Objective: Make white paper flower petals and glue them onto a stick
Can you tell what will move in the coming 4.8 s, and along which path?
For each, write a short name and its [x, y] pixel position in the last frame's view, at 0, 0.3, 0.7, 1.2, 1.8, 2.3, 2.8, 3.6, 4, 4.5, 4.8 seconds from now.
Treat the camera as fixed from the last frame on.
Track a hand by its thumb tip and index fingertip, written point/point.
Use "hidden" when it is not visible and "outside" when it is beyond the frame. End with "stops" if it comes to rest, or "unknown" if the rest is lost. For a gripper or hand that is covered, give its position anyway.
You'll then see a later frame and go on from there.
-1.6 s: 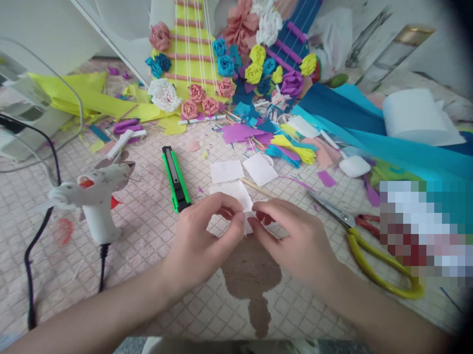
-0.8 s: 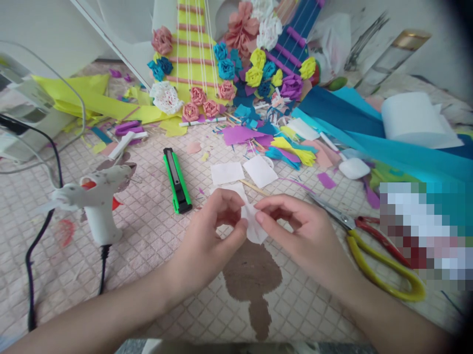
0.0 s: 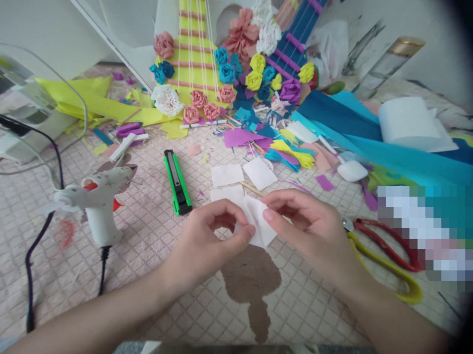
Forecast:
white paper rectangle: [257, 223] [255, 220] [256, 219] [246, 211] [247, 212] [247, 213] [246, 213] [243, 216] [236, 217] [234, 214] [231, 212]
white paper rectangle: [261, 220] [262, 217] [264, 216] [257, 207] [262, 205] [265, 205] [267, 205] [274, 204] [276, 197] [287, 189] [290, 188]
left hand: [252, 227]/[247, 230] [250, 224]/[240, 224] [250, 221]/[238, 216] [246, 217]/[235, 212] [245, 214]/[232, 210] [244, 214]/[227, 203] [242, 213]/[224, 196] [236, 213]/[223, 195] [230, 208]/[219, 193] [230, 206]/[217, 192] [224, 206]/[211, 190]
right hand: [265, 213]/[261, 206] [269, 208]/[265, 201] [272, 206]/[269, 199] [254, 221]/[260, 230] [262, 212]/[266, 227] [265, 211]/[275, 228] [269, 209]/[281, 228] [275, 205]/[279, 218] [289, 194]/[287, 200] [299, 182]/[295, 189] [305, 181]/[305, 192]

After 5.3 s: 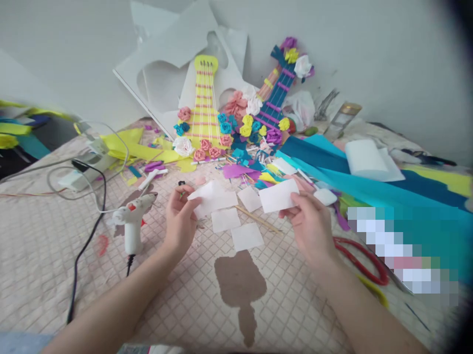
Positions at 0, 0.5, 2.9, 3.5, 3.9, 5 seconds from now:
white paper rectangle: [207, 198] [219, 185] [222, 191] stops
white paper rectangle: [279, 196] [275, 208] [261, 239] [263, 221] [255, 201] [242, 200]
left hand: [202, 199]/[192, 194] [220, 176]/[218, 170] [195, 345]/[205, 325] [250, 233]/[261, 226] [255, 205]/[256, 207] [238, 200]/[237, 203]
right hand: [290, 194]/[290, 197] [281, 198]/[278, 202] unknown

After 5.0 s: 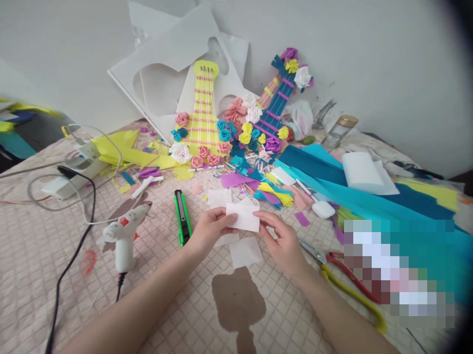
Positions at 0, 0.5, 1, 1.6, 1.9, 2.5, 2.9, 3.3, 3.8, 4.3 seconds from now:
white paper rectangle: [243, 216] [244, 214] [248, 217] [248, 219] [246, 220] [246, 222] stops
left hand: [238, 216]/[237, 217] [245, 231]/[246, 220] [243, 222]/[240, 225] [244, 221]/[234, 215] [247, 224]/[241, 212] [249, 227]/[244, 220] [249, 226]/[245, 223] [248, 225]/[246, 224] [247, 225]/[246, 225] [251, 230]/[246, 224]
right hand: [261, 225]/[254, 217] [260, 223]/[257, 221] [262, 220]/[262, 220] [264, 219]/[267, 214] [261, 221]/[264, 215] [257, 225]/[261, 214] [257, 224]/[260, 215] [258, 223]/[261, 216] [253, 230]/[257, 218] [253, 230]/[257, 218]

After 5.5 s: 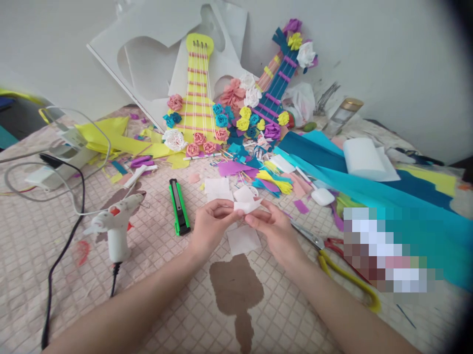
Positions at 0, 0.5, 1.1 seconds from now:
left hand: [245, 212]/[235, 207] [244, 211]/[235, 207] [248, 215]/[246, 206]
right hand: [247, 216]/[254, 200] [254, 211]/[263, 196] [258, 212]/[263, 198]

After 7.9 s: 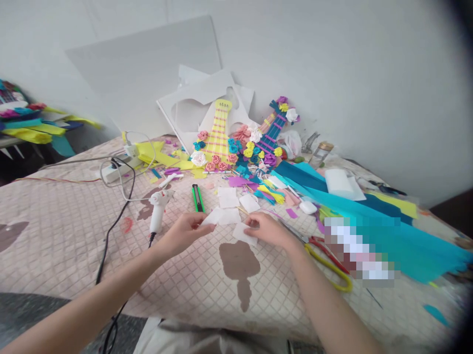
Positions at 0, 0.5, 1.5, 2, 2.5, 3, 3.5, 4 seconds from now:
white paper rectangle: [214, 217] [223, 214] [235, 213] [243, 213] [239, 217] [236, 220] [236, 221] [239, 224]
left hand: [215, 226]/[210, 233] [220, 221]/[213, 230] [236, 223]/[236, 229] [241, 216]/[238, 222] [243, 212]/[243, 217] [241, 216]/[239, 224] [241, 214]/[240, 223] [245, 221]/[242, 229]
right hand: [246, 230]/[247, 229] [230, 214]/[230, 206] [243, 214]/[242, 210] [240, 217]/[244, 223] [247, 210]/[249, 216] [245, 217]/[243, 218] [245, 215]/[241, 216] [242, 215]/[241, 216]

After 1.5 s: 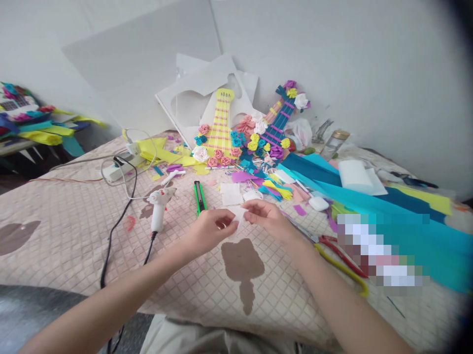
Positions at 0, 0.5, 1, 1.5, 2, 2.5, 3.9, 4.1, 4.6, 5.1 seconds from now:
white paper rectangle: [236, 212] [245, 212] [241, 216] [239, 219] [238, 219] [242, 223] stops
left hand: [237, 223]/[237, 229] [242, 215]/[240, 222] [246, 211]/[246, 215] [243, 214]/[242, 223] [244, 213]/[243, 222] [247, 220]/[245, 228] [244, 216]/[238, 228] [244, 216]/[240, 227] [244, 215]/[242, 225] [248, 218]/[241, 230]
right hand: [244, 213]/[244, 208] [242, 217]/[246, 222] [250, 208]/[252, 214] [248, 215]/[246, 216] [247, 214]/[243, 215] [244, 214]/[244, 215] [244, 214]/[244, 217] [244, 214]/[244, 216] [245, 215]/[244, 220] [244, 215]/[243, 216]

